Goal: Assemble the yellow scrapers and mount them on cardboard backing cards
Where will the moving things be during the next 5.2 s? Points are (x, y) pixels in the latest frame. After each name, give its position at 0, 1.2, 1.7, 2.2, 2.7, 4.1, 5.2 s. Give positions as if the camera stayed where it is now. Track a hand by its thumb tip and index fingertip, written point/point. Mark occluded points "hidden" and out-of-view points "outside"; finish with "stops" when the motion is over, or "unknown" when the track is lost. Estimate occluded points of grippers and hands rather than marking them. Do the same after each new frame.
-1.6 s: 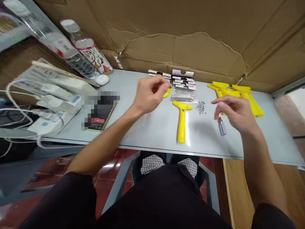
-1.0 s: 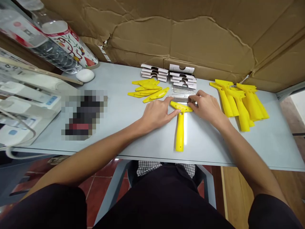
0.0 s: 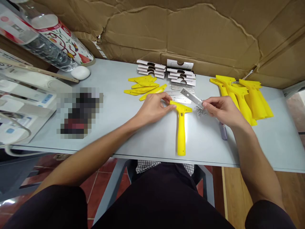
yellow scraper handle: (181, 127) (178, 134) (179, 134) (178, 134) (179, 134) (176, 136) (177, 136)
metal scraper blade: (192, 97) (180, 109) (182, 106) (184, 106) (180, 109) (178, 110) (190, 111)
right hand: (201, 104)/(203, 110) (191, 113)/(188, 114) (194, 110)/(193, 111) (194, 109)/(193, 108) (191, 112)/(190, 112) (187, 115)/(186, 114) (199, 115)/(198, 112)

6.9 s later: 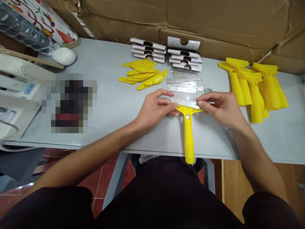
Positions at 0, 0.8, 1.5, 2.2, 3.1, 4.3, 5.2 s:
yellow scraper handle: (188, 131) (183, 133) (180, 132) (180, 132) (187, 135) (185, 133) (183, 133)
left hand: (178, 105)/(173, 98) (178, 103)/(171, 96) (175, 103)/(167, 97) (175, 103)/(167, 96) (177, 106)/(171, 97) (176, 104)/(177, 100) (176, 104)/(174, 98)
right hand: (197, 103)/(196, 103) (194, 108)/(193, 108) (193, 108)/(192, 105) (192, 110)/(195, 104) (194, 109)/(196, 104) (193, 110)/(196, 106) (190, 110)/(193, 106)

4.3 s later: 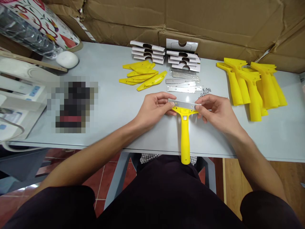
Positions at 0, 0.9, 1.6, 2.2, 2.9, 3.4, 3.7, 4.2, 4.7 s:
yellow scraper handle: (185, 132) (182, 132) (189, 130) (176, 133) (181, 134) (182, 130) (187, 130) (185, 133) (182, 131)
metal scraper blade: (183, 104) (183, 104) (188, 102) (199, 103) (189, 109) (183, 103) stops
left hand: (176, 104)/(177, 100) (175, 103)/(173, 97) (180, 105)/(178, 99) (184, 104)/(176, 102) (185, 108)/(172, 100) (175, 100)/(166, 97) (177, 103)/(170, 98) (178, 104)/(168, 97) (173, 102)/(163, 95)
right hand: (192, 109)/(195, 106) (189, 109)/(192, 105) (200, 103)/(201, 102) (188, 100)/(189, 87) (176, 106)/(179, 96) (189, 109)/(193, 110) (190, 108)/(192, 106) stops

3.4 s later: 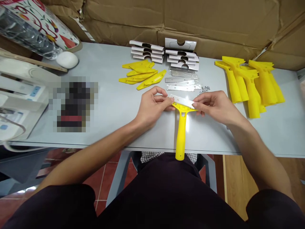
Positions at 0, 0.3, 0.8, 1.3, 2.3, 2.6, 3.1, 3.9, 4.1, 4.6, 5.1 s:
yellow scraper handle: (182, 128) (187, 128) (185, 130) (182, 128) (188, 128) (189, 128) (190, 127) stops
metal scraper blade: (183, 101) (184, 101) (184, 103) (182, 102) (186, 103) (187, 101) (189, 102) hidden hidden hidden hidden
yellow plastic clamp plate: (152, 80) (152, 80) (152, 80) (152, 80) (158, 77) (156, 71) (177, 87) (187, 101) (190, 103) stops
left hand: (174, 99)/(166, 96) (177, 102)/(170, 96) (178, 102)/(168, 95) (173, 101)/(163, 94) (158, 85)/(154, 83) (156, 78)/(153, 62) (175, 78)/(170, 77) (174, 93)/(175, 91) (178, 95)/(176, 97) (182, 104)/(177, 98) (184, 103)/(180, 97)
right hand: (189, 107)/(192, 108) (190, 106)/(192, 104) (189, 109)/(192, 106) (190, 108)/(193, 104) (194, 105)/(196, 104) (195, 104)/(197, 103) (196, 104)/(197, 103) (198, 103)/(198, 102) (199, 104)/(198, 102) (198, 104)/(201, 101) (200, 102)/(200, 100)

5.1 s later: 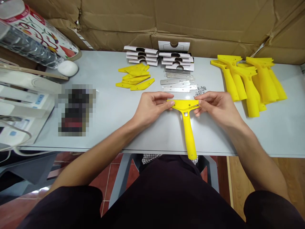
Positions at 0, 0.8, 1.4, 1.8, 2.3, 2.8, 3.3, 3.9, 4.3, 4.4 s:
left hand: (179, 104)/(175, 98) (179, 104)/(174, 99) (177, 102)/(173, 99) (176, 102)/(172, 97) (176, 102)/(174, 94) (177, 94)/(176, 99) (185, 101)/(184, 105) (183, 95)/(183, 96) (171, 96)/(171, 100) (171, 96)/(172, 100)
right hand: (194, 103)/(195, 101) (192, 102)/(194, 101) (193, 102)/(195, 100) (192, 104)/(194, 100) (191, 103)/(195, 100) (189, 107)/(194, 98) (190, 106)/(195, 98) (191, 106)/(194, 99) (193, 102)/(196, 97) (192, 103)/(196, 97)

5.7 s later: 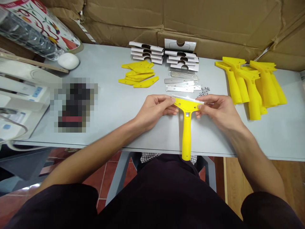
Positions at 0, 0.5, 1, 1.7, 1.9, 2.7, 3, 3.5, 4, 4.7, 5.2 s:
small metal screw: hidden hidden hidden hidden (204, 101) (179, 106) (179, 106) (178, 104) (178, 105) (180, 106) hidden
left hand: (178, 99)/(178, 104) (179, 103)/(180, 111) (179, 103)/(179, 111) (180, 104)/(180, 112) (181, 104)/(180, 112) (185, 106)/(181, 113) (181, 104)/(181, 112) (180, 103)/(181, 110) (181, 104)/(181, 110) (182, 99)/(181, 107) (181, 105)/(179, 109)
right hand: (194, 107)/(196, 102) (193, 108)/(193, 103) (215, 101)/(211, 102) (210, 103)/(207, 105) (209, 102)/(205, 103) (181, 107)/(181, 109) (190, 103)/(189, 99) (196, 107)/(199, 108) (195, 108)/(195, 108) stops

